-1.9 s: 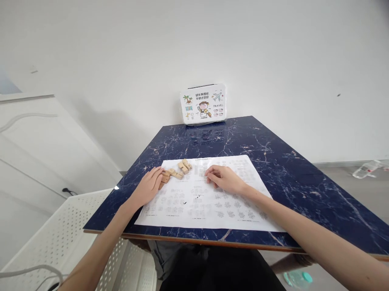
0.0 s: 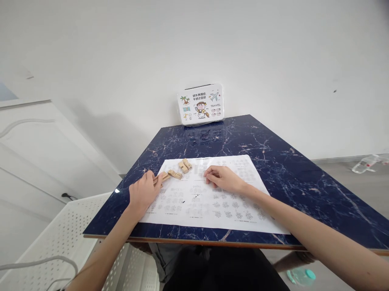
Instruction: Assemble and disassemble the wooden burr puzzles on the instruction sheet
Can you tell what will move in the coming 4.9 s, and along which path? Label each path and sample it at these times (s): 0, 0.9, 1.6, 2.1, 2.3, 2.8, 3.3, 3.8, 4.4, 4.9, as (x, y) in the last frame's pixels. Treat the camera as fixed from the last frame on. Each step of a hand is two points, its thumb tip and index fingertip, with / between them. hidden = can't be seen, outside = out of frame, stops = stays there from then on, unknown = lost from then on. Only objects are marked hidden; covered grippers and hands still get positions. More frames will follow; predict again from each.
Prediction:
brown wooden burr puzzle: (156, 179) (159, 172) (207, 165) (207, 164) (206, 167) (203, 170) (209, 169) (197, 155) (195, 154) (200, 156)
brown notched wooden piece: hidden hidden hidden hidden (209, 162) (213, 165) (217, 156) (210, 153) (208, 155) (207, 161)
left hand: (160, 176)/(153, 179) (160, 173)/(154, 177) (205, 159)/(201, 172) (205, 160)/(205, 172) (204, 159)/(205, 170) (210, 170)/(207, 172) (209, 167)/(210, 169) (198, 158)/(201, 155) (198, 161)/(196, 150) (200, 161)/(199, 150)
right hand: (208, 177)/(206, 179) (207, 177)/(206, 179) (206, 172)/(205, 177) (206, 172)/(209, 177) (209, 167)/(213, 174) (218, 153)/(225, 162) (224, 148)/(232, 157) (218, 151)/(222, 158) (212, 155)/(220, 161) (206, 162)/(215, 167)

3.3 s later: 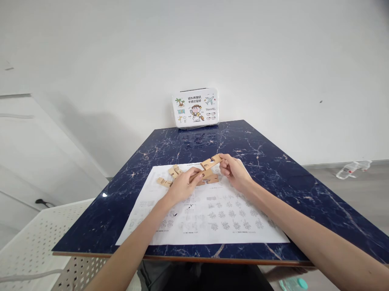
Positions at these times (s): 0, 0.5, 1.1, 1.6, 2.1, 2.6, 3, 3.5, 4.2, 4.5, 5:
brown wooden burr puzzle: (203, 175) (191, 161) (189, 160) (193, 162) (197, 163) (197, 162) (196, 161) (188, 159) (188, 157) (194, 162) (202, 167)
brown notched wooden piece: (211, 162) (204, 159) (202, 161) (201, 167) (190, 160) (191, 158) (191, 158) hidden hidden hidden hidden
brown notched wooden piece: (212, 179) (212, 179) (212, 179) (212, 179) (212, 179) (212, 179) (212, 179) (202, 182) (204, 172) (213, 154) (204, 158)
left hand: (203, 174)/(204, 175) (191, 163)/(194, 160) (192, 166)/(189, 155) (193, 167)/(193, 155) (199, 170)/(201, 157) (196, 169)/(198, 163) (195, 168)/(199, 165) (186, 162)/(188, 159) (191, 163)/(191, 159) (200, 172)/(195, 162) (207, 180)/(203, 167)
right hand: (218, 154)/(227, 163) (212, 156)/(217, 164) (206, 161)/(214, 167) (200, 168)/(209, 174) (198, 171)/(206, 175) (197, 169)/(205, 175) (197, 170)/(204, 175) (199, 176)/(202, 176) (201, 174)/(205, 177) (213, 151)/(209, 159) (211, 156)/(212, 168)

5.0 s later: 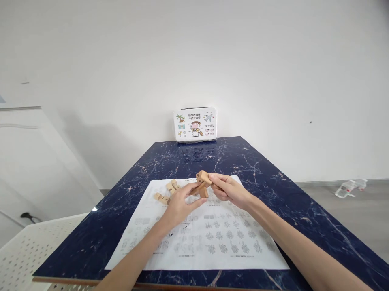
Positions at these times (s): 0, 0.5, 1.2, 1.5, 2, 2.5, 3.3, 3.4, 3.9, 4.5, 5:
brown wooden burr puzzle: (202, 184) (205, 184) (201, 178) (201, 183) (202, 186) (205, 179) (226, 174) (228, 177) (228, 178) (227, 186) (234, 181)
pale wooden burr puzzle: (173, 187) (173, 187) (173, 187) (173, 187) (173, 187) (173, 187) (173, 187) (173, 187) (175, 190) (178, 196) (177, 196)
pale notched wooden piece: (161, 198) (161, 198) (161, 198) (161, 198) (161, 198) (161, 198) (165, 201) (165, 201) (172, 197) stops
left hand: (207, 198)/(203, 183) (207, 201)/(207, 185) (204, 191)/(205, 180) (206, 197)/(195, 171) (209, 202)/(199, 173) (205, 193)/(192, 170) (177, 205)/(169, 184) (177, 207)/(169, 184) (185, 198)/(179, 180) (186, 204)/(179, 182) (180, 204)/(175, 191)
right hand: (211, 174)/(211, 186) (211, 174)/(214, 185) (212, 173)/(215, 182) (206, 181)/(208, 188) (205, 183)/(206, 189) (211, 175)/(213, 183) (233, 168)/(235, 173) (233, 169)/(235, 173) (232, 170)/(235, 175) (232, 171)/(233, 176) (204, 197)/(204, 201)

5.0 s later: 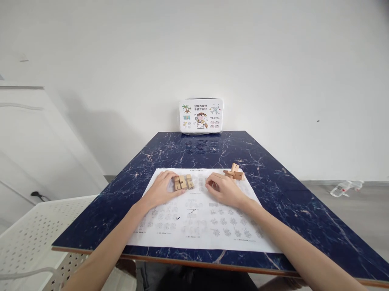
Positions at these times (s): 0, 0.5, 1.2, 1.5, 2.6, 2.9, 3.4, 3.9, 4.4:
pale wooden burr puzzle: (184, 183) (184, 183) (191, 188) (191, 190) (199, 181) (208, 177) stops
left hand: (185, 191)/(179, 179) (187, 192)/(182, 179) (195, 198)/(191, 184) (195, 200)/(192, 185) (201, 190)/(202, 174) (205, 183)/(208, 172) (208, 181)/(212, 169) (207, 181)/(214, 170) (214, 186)/(211, 167)
right hand: (208, 185)/(208, 189) (212, 180)/(212, 183) (201, 195)/(196, 191) (199, 197)/(198, 192) (198, 188)/(204, 173) (201, 185)/(208, 174) (202, 183)/(205, 170) (203, 183)/(207, 172) (209, 173)/(206, 168)

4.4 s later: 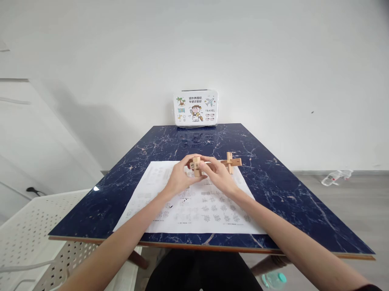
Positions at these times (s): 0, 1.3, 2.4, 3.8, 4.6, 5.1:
pale wooden burr puzzle: (196, 166) (183, 156) (188, 159) (195, 169) stops
pale notched wooden piece: hidden (186, 180) (203, 166) (201, 167) hidden hidden
left hand: (205, 176)/(201, 158) (192, 161)/(184, 151) (197, 167)/(188, 153) (204, 178)/(199, 167) (206, 181)/(198, 162) (207, 182)/(199, 164)
right hand: (198, 164)/(196, 159) (195, 174)/(194, 169) (195, 174)/(200, 158) (200, 174)/(195, 162) (202, 160)/(204, 171) (202, 161)/(207, 170)

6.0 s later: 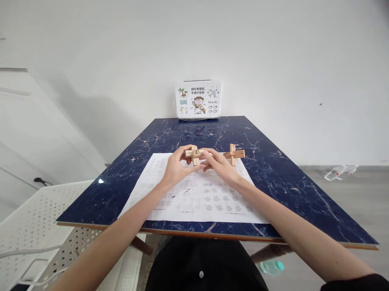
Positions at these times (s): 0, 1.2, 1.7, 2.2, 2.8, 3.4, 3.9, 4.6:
pale wooden burr puzzle: (195, 154) (217, 152) stops
left hand: (204, 166)/(195, 148) (198, 160)/(196, 155) (199, 173)/(197, 172) (195, 174)/(197, 173) (195, 174)/(194, 174) (193, 174)/(193, 174) stops
right hand: (203, 151)/(196, 155) (206, 153)/(210, 158) (195, 165)/(203, 171) (193, 167)/(202, 172) (192, 167)/(201, 174) (191, 166)/(200, 171) (191, 170)/(196, 175) (194, 173)/(198, 176)

